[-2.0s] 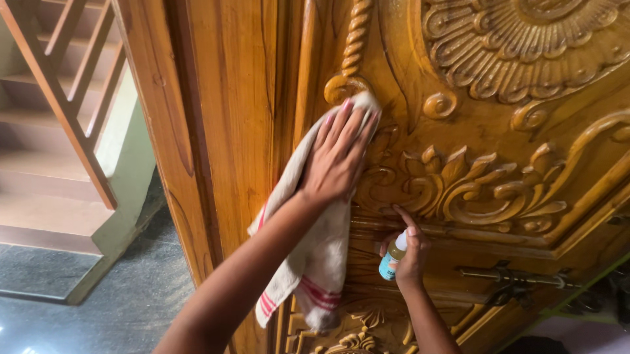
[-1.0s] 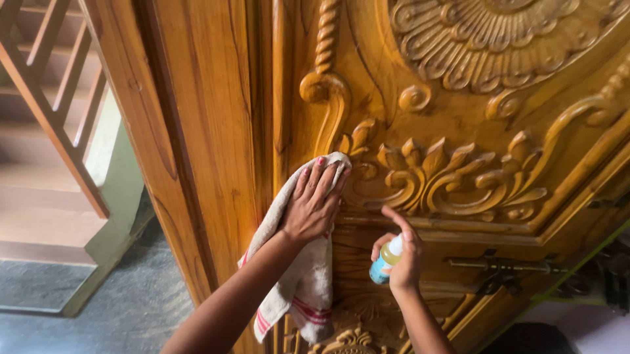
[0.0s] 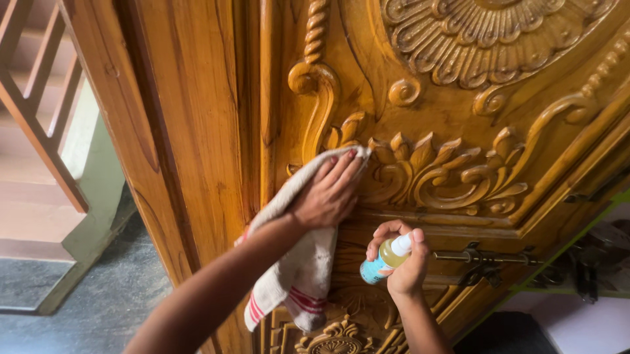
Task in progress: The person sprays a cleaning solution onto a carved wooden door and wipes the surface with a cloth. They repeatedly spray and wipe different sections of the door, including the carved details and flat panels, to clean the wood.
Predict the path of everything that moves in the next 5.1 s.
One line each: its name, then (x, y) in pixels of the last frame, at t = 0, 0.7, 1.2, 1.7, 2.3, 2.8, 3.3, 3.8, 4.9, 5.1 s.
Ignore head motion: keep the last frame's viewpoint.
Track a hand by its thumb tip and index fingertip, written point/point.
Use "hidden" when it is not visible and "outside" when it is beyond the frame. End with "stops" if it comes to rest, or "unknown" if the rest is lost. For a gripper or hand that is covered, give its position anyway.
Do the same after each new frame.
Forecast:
white cloth with red stripes: (300, 251) (300, 255) (301, 258) (300, 270) (301, 256) (295, 269) (299, 277) (285, 279) (285, 206) (276, 193)
small spray bottle with blue label: (386, 259) (385, 259) (394, 263) (385, 267) (391, 268) (386, 269) (396, 271) (400, 270) (415, 193) (408, 186)
left hand: (356, 199)/(362, 165) (349, 199)/(373, 178) (314, 200)/(298, 181) (323, 237)/(305, 227) (324, 192)/(306, 164) (322, 225)/(312, 197) (325, 234)/(346, 211) (292, 232)/(289, 206) (300, 128)/(300, 91) (260, 115)/(256, 105)
right hand: (422, 229)/(382, 235) (421, 229)/(381, 235) (436, 233)/(393, 239) (422, 235)/(382, 243) (429, 236)/(388, 244) (422, 235)/(382, 246) (435, 236)/(394, 246) (440, 235)/(397, 247) (450, 124)/(407, 171) (445, 111)/(402, 163)

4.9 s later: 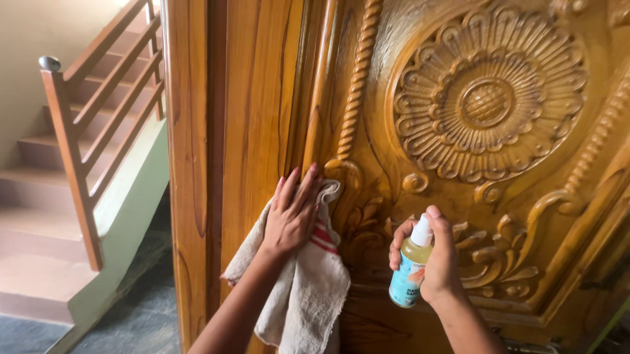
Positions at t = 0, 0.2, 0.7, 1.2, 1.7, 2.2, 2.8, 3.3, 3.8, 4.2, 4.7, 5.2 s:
white cloth with red stripes: (300, 270) (294, 258) (238, 183) (214, 187) (219, 185) (219, 180) (221, 179) (234, 172) (287, 73) (291, 128) (267, 210) (274, 198)
small spray bottle with blue label: (411, 264) (405, 257) (353, 219) (359, 199) (370, 138) (378, 116) (385, 96) (384, 71) (451, 134) (428, 133) (425, 142) (432, 162)
left hand: (318, 204)/(320, 177) (287, 192)/(284, 185) (233, 92)/(235, 80) (252, 100)/(232, 88) (282, 121)/(266, 98) (284, 133)/(268, 101) (275, 126)/(273, 94) (260, 97)/(252, 63) outside (353, 4)/outside (349, 149)/(367, 140) (350, 123)/(366, 122)
right hand: (435, 209)/(405, 245) (430, 199)/(400, 238) (374, 163)/(353, 191) (383, 138)/(361, 168) (403, 63)/(374, 105) (415, 30)/(383, 72) (428, 0)/(393, 55) outside/(386, 22) (506, 47)/(456, 94) (474, 51)/(429, 101) (473, 62)/(427, 113) (475, 87)/(430, 137)

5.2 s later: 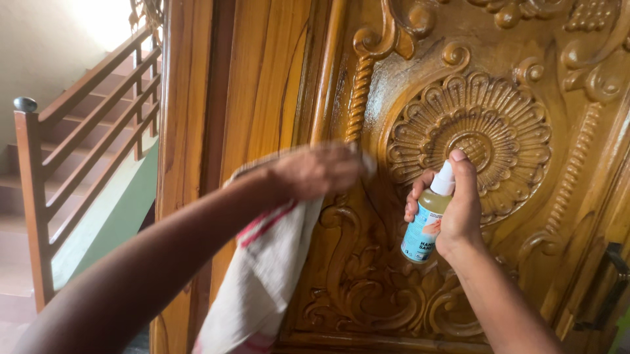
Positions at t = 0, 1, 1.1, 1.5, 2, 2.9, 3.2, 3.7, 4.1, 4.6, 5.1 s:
white cloth with red stripes: (271, 251) (283, 281) (283, 290) (283, 341) (327, 353) (274, 299) (295, 289) (321, 225) (322, 255) (312, 307) outside
small spray bottle with blue label: (428, 216) (400, 239) (399, 246) (368, 308) (373, 316) (384, 306) (411, 297) (426, 287) (424, 288) (381, 296) (353, 291)
left hand: (346, 177)/(361, 177) (344, 221)/(361, 212) (345, 232)/(359, 221) (329, 278)/(344, 262) (322, 340)/(311, 276) (329, 235)/(326, 205) (352, 241)/(342, 204) (367, 136)/(359, 105) (362, 184)/(360, 168) (345, 235)/(348, 225) (350, 316)/(341, 286)
right hand: (461, 153)/(424, 194) (433, 181)/(400, 217) (430, 189)/(397, 226) (349, 280)/(355, 247) (357, 286)/(356, 273) (369, 272)/(373, 246) (399, 261)/(406, 238) (419, 249)/(424, 228) (419, 249)/(422, 232) (381, 254)/(373, 253) (353, 257)/(349, 253)

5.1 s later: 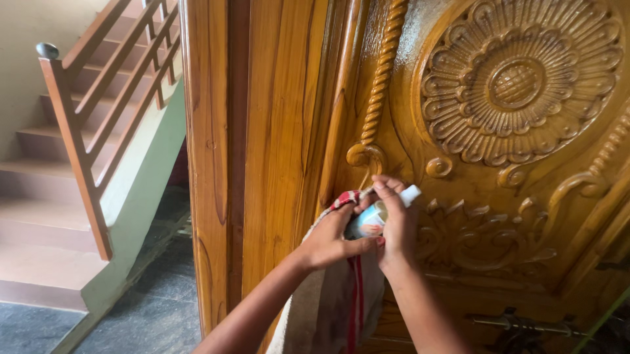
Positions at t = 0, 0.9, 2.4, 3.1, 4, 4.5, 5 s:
white cloth with red stripes: (333, 285) (319, 281) (352, 200) (339, 191) (341, 132) (331, 148) (332, 130)
small spray bottle with blue label: (377, 215) (337, 212) (259, 170) (262, 121) stops
left hand: (373, 238)/(365, 211) (347, 223)/(343, 182) (276, 165)/(260, 141) (276, 120)/(265, 104) (273, 122)/(265, 109) (273, 122)/(253, 102) (273, 115)/(265, 107)
right hand: (379, 182)/(375, 179) (319, 310)/(345, 279) (360, 82)/(377, 57) (341, 115)/(355, 74) outside (331, 37)/outside outside

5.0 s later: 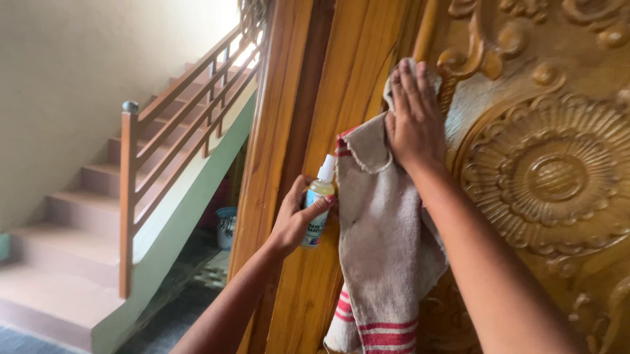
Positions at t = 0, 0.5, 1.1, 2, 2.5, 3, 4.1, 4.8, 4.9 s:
white cloth with red stripes: (384, 216) (373, 270) (373, 278) (373, 281) (377, 286) (372, 290) (338, 318) (355, 214) (347, 213)
small spray bottle with blue label: (317, 204) (302, 222) (300, 235) (310, 204) (296, 216) (295, 233) (277, 217) (296, 227) (289, 228)
left hand: (333, 198)/(324, 188) (295, 191)/(317, 196) (293, 196)/(318, 204) (334, 187)/(321, 153) (311, 183)/(292, 164) (297, 175)/(312, 202) (281, 150)/(294, 190) (295, 156)/(322, 198) (289, 159)/(314, 198)
right hand: (391, 103)/(396, 67) (372, 191)/(374, 163) (368, 206)/(369, 174) (369, 208)/(370, 176) (372, 210)/(373, 177) (370, 210)/(370, 178) (331, 250)/(320, 236) (335, 91)/(351, 73) (337, 105)/(346, 88)

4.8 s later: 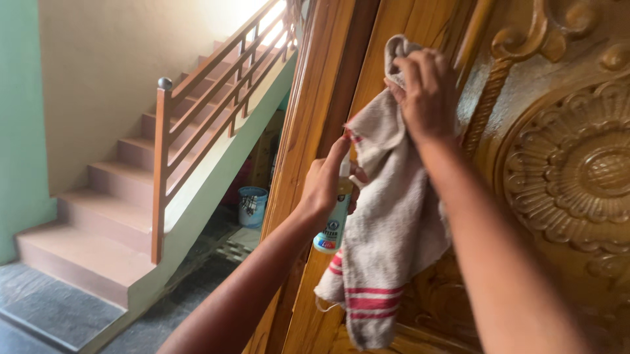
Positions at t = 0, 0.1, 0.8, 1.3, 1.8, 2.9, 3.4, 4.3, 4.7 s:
white cloth with red stripes: (389, 202) (380, 199) (400, 218) (414, 201) (433, 200) (392, 239) (408, 130) (392, 254) (414, 287)
small spray bottle with blue label: (334, 208) (326, 209) (332, 138) (357, 75) (368, 45) (377, 82) (382, 105) (380, 160) (380, 164)
left hand: (340, 138)/(361, 182) (333, 139)/(353, 181) (352, 59)/(361, 97) outside/(392, 31) outside/(401, 4) outside/(420, 44) (433, 22)/(429, 58) (414, 100)/(407, 147) (411, 107)/(404, 146)
right hand: (382, 73)/(401, 54) (383, 88)/(393, 71) (359, 159)/(356, 139) (366, 146)/(352, 115) (373, 142)/(353, 118) (372, 181)/(367, 151) (470, 13)/outside (424, 188)/(443, 162) unknown

